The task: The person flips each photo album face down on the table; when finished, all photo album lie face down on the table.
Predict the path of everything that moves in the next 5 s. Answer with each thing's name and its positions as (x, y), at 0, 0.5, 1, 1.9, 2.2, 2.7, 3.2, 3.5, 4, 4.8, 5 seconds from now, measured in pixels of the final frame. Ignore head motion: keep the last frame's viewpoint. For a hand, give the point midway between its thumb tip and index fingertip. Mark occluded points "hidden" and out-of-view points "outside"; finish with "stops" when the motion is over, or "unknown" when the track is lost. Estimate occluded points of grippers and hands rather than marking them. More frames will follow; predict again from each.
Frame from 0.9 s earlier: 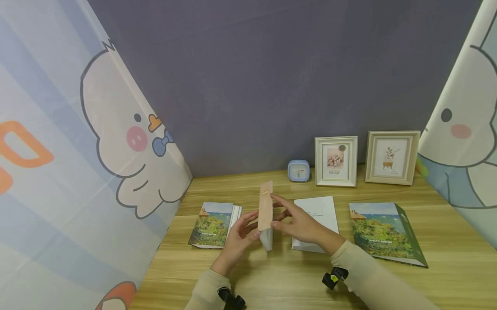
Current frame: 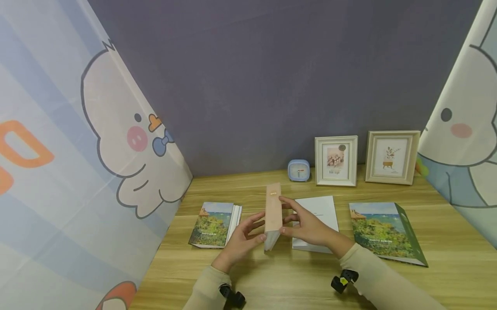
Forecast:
pink illustrated photo album: (273, 217) (272, 218) (271, 219) (270, 220) (268, 221) (267, 222) stops
left hand: (265, 229) (265, 232) (265, 234) (265, 238) (265, 239) (264, 240) (263, 241) (264, 242) (264, 242) (254, 235) (248, 233)
right hand: (279, 216) (282, 220) (285, 222) (287, 230) (287, 232) (285, 235) (284, 237) (283, 242) (284, 241) (281, 232) (277, 230)

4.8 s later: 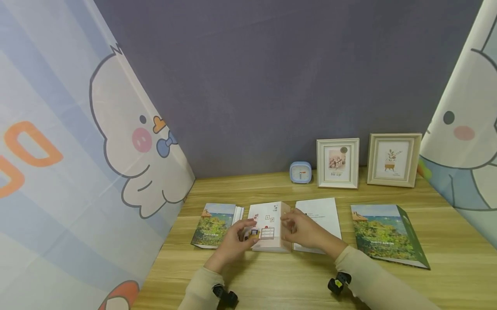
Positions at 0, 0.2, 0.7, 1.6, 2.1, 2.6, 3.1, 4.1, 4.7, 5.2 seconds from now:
left hand: (256, 235) (250, 233) (234, 227) (203, 225) (195, 227) (195, 228) (195, 229) (195, 231) (195, 226) (197, 227)
right hand: (282, 233) (278, 231) (272, 227) (250, 227) (240, 231) (236, 235) (229, 243) (226, 249) (225, 246) (224, 244)

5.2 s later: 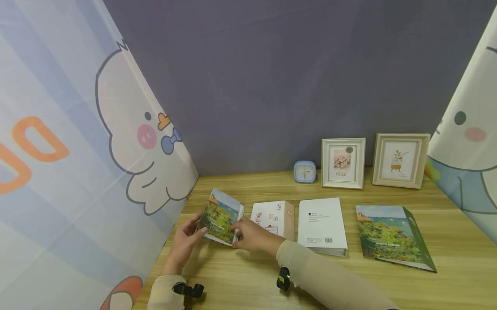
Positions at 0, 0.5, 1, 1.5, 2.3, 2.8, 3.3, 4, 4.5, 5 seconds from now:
small green landscape photo album: (221, 217) (221, 217) (223, 216) (226, 216) (230, 216) (233, 216) stops
left hand: (200, 224) (203, 226) (208, 225) (214, 226) (223, 229) (226, 230) (228, 230) (227, 231) (226, 234) (224, 237)
right hand: (228, 242) (226, 240) (224, 236) (224, 228) (232, 219) (237, 215) (239, 217) (242, 217) (241, 220) (242, 225)

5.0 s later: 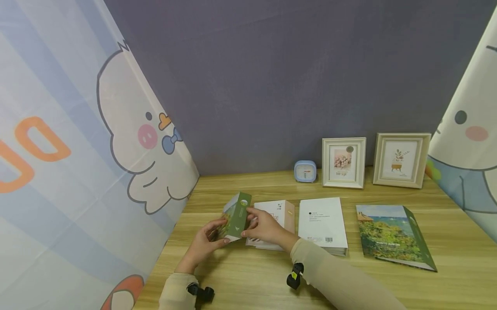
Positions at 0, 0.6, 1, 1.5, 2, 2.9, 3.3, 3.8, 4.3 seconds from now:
small green landscape photo album: (235, 218) (234, 220) (233, 222) (232, 223) (231, 223) stops
left hand: (225, 236) (225, 238) (224, 240) (223, 241) (221, 240) (221, 243) (222, 240) (222, 229) (227, 220)
right hand: (242, 225) (242, 229) (241, 233) (241, 234) (239, 235) (241, 237) (247, 233) (258, 228) (276, 219)

